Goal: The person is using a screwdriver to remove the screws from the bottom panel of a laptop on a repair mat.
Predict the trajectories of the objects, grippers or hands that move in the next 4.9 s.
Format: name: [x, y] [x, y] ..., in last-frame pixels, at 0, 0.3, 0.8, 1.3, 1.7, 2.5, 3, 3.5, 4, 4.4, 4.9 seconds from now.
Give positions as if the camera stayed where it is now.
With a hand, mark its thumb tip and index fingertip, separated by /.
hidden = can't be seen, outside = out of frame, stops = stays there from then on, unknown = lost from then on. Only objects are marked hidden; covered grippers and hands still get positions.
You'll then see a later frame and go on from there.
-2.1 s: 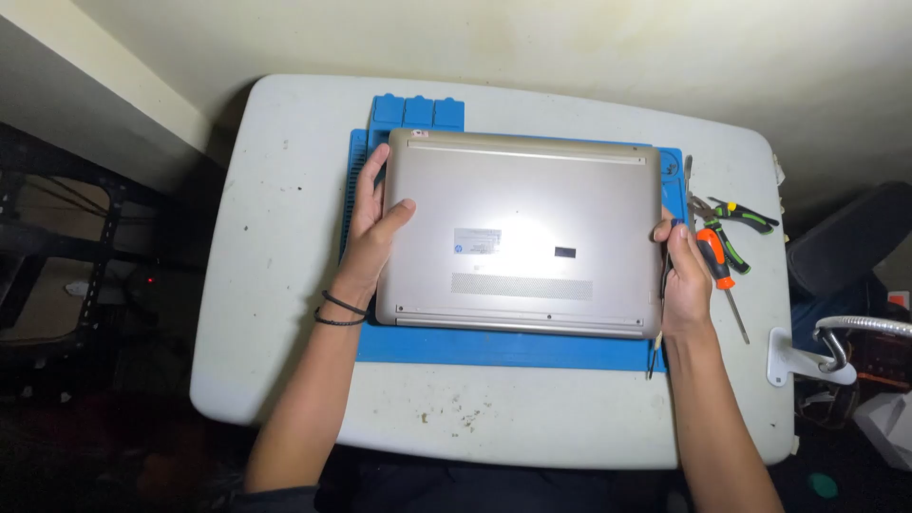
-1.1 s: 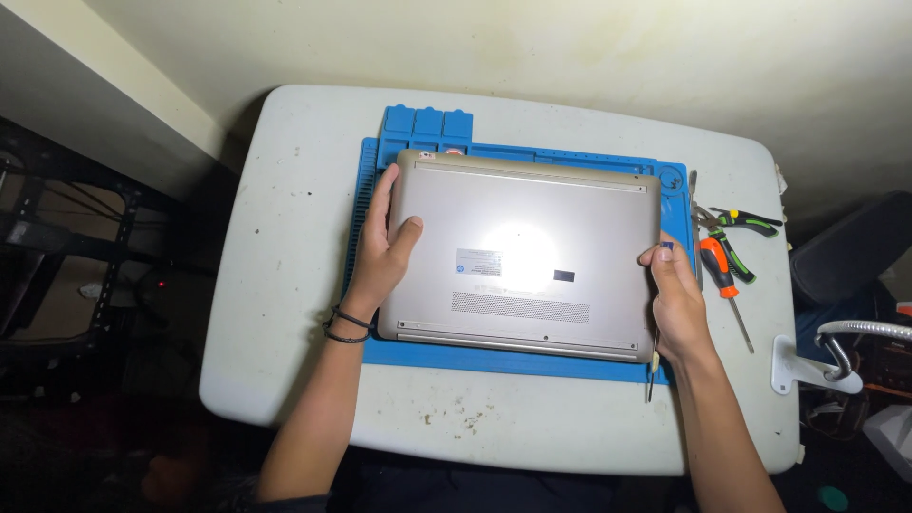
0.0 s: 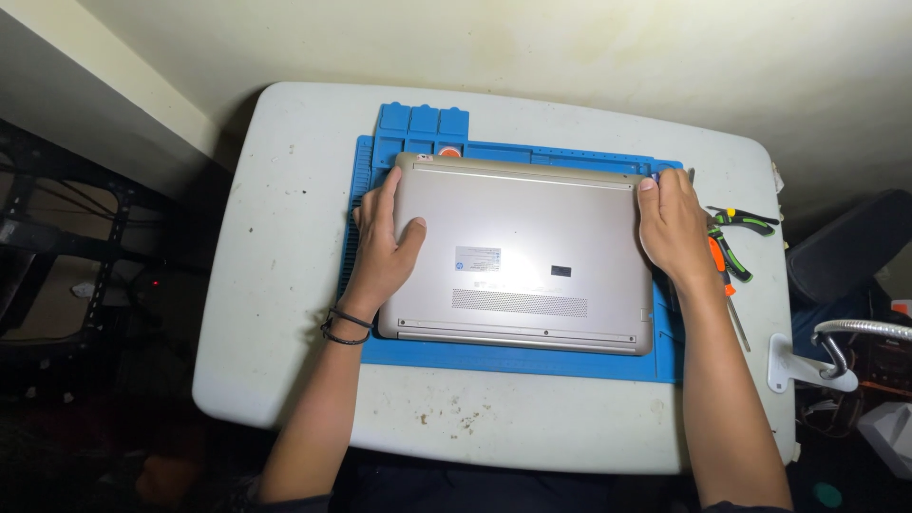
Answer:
black precision screwdriver with blue cap: hidden hidden hidden [507, 288] [435, 317] [382, 325] [390, 304] [386, 310] stops
small blue pry pick: [654, 177] [655, 188] [671, 180] [661, 271] stops
left hand: [418, 223]/[397, 167] [419, 223]/[398, 167] [416, 226]/[401, 176] [421, 234]/[412, 184] [417, 235]/[410, 185] [414, 234]/[414, 193] [419, 237]/[439, 231] [408, 230]/[431, 228] stops
right hand: [654, 178]/[651, 199] [654, 188]/[650, 211] [666, 184]/[670, 211] [531, 285]/[521, 276] [427, 330]/[427, 317] [409, 353]/[375, 297] [416, 287]/[387, 273] [406, 312]/[407, 320] [360, 316]/[402, 303] [372, 307]/[413, 292] [378, 295]/[417, 285]

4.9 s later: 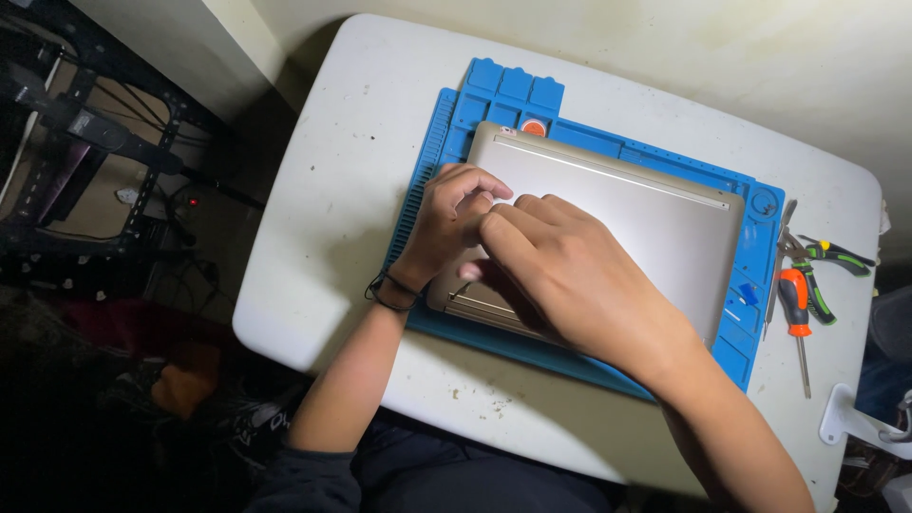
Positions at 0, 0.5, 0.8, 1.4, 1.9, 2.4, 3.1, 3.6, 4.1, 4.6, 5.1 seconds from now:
black precision screwdriver with blue cap: [465, 286] [477, 285] [463, 292] [473, 287] [527, 270] [521, 275] [639, 234] [654, 234] [676, 251] [699, 266] [693, 318]
left hand: [483, 197]/[503, 203] [482, 195]/[505, 203] [481, 194]/[507, 203] [483, 194]/[505, 203] [482, 191]/[506, 196] [481, 192]/[504, 199] [513, 238]/[531, 238] [527, 234]/[530, 232] [602, 255]/[603, 254] [606, 269]/[613, 256] [632, 301]/[637, 296]
right hand: [466, 263]/[506, 261] [507, 261]/[507, 271] [477, 269]/[493, 270] [546, 289]/[517, 298] [569, 270]/[536, 270] [550, 273]/[533, 279] [687, 228]/[711, 222] [703, 231]/[735, 222] [718, 238]/[755, 223] [770, 245]/[781, 226] [723, 306]/[721, 283]

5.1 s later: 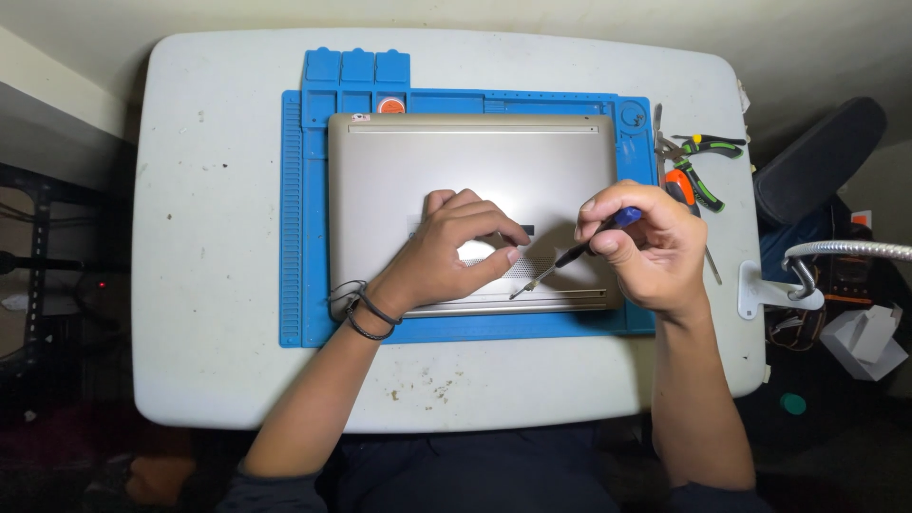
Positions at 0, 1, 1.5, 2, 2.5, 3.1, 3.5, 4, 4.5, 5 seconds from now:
black precision screwdriver with blue cap: [573, 254] [548, 248] [540, 245] [554, 250] [548, 275] [564, 272] [563, 273] [592, 269] stops
left hand: [518, 254]/[525, 247] [553, 272]/[528, 266] [560, 265]/[526, 255] [562, 280]/[536, 261] [509, 267]/[507, 256] [513, 278]/[510, 256] [514, 279]/[508, 257] [496, 262]/[510, 267] [487, 270]/[505, 275] [491, 277]/[508, 276]
right hand: [592, 234]/[589, 211] [557, 243]/[523, 223] [554, 233]/[537, 225] [545, 257]/[555, 243] [611, 275]/[569, 282] [571, 268]/[599, 248] [591, 268]/[589, 263] [638, 267]/[633, 274] [627, 263]/[624, 274] [632, 266]/[632, 271]

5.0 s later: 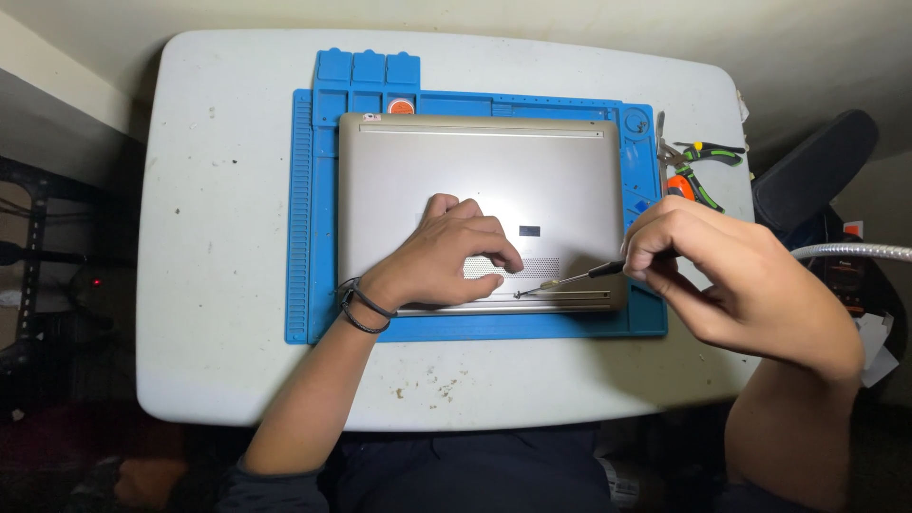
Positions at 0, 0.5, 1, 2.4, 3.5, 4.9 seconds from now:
black precision screwdriver with blue cap: [601, 269] [614, 233] [602, 221] [684, 272] [658, 259] [656, 251]
left hand: [499, 276]/[516, 276] [495, 269]/[496, 267] [518, 243]/[511, 243] [525, 258]/[528, 254] [654, 266]/[662, 270] [665, 257]/[652, 270]
right hand: [643, 265]/[644, 270] [649, 225]/[672, 215] [633, 212]/[656, 199] [710, 253]/[711, 261] [687, 260]/[683, 240] [703, 251]/[717, 234]

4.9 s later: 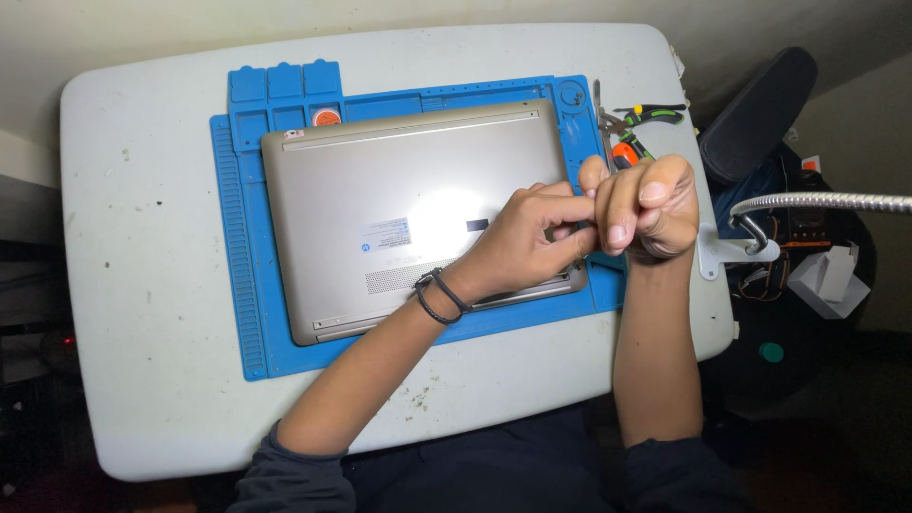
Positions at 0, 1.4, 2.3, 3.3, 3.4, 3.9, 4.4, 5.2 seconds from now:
black precision screwdriver with blue cap: [597, 228] [619, 208] [612, 206] [606, 193] [597, 189] [597, 195] [593, 199] [513, 149]
left hand: [606, 233]/[596, 248] [613, 234]/[606, 238] [613, 235]/[598, 231] [530, 208]/[536, 202] [506, 213]/[512, 211] [368, 168]/[391, 165] [386, 181]/[401, 179] [423, 245]/[429, 242]
right hand: [643, 221]/[653, 202] [652, 214]/[656, 192] [636, 201]/[619, 186] [632, 155]/[637, 120] [627, 147]/[629, 110] [612, 152]/[614, 123] [619, 161]/[619, 129] [566, 80]/[580, 53]

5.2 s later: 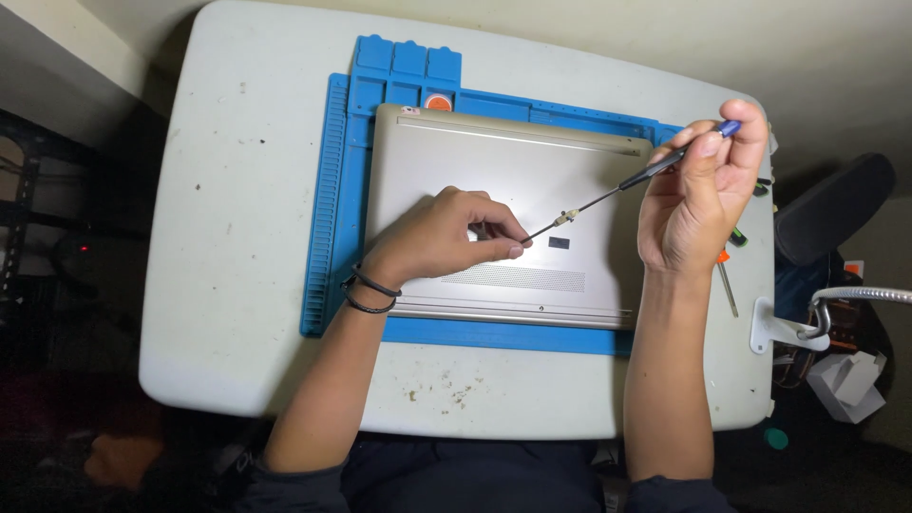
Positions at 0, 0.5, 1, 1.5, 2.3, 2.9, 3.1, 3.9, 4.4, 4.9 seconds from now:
black precision screwdriver with blue cap: [630, 182] [615, 184] [573, 150] [540, 167] [541, 138] [482, 41] [474, 37] [449, 22] [438, 3] [430, 15]
left hand: [520, 251]/[522, 249] [537, 221]/[546, 210] [395, 138]/[387, 110] [413, 136]/[373, 113] [397, 122]/[392, 102] [392, 124]/[396, 102] [393, 123]/[397, 100] [390, 121]/[399, 113] [388, 121]/[389, 133] [387, 120]/[386, 136]
right hand: [710, 132]/[729, 111] [685, 148]/[708, 133] [644, 128]/[671, 109] [608, 125]/[620, 113] [621, 118]/[638, 108] outside outside outside outside outside

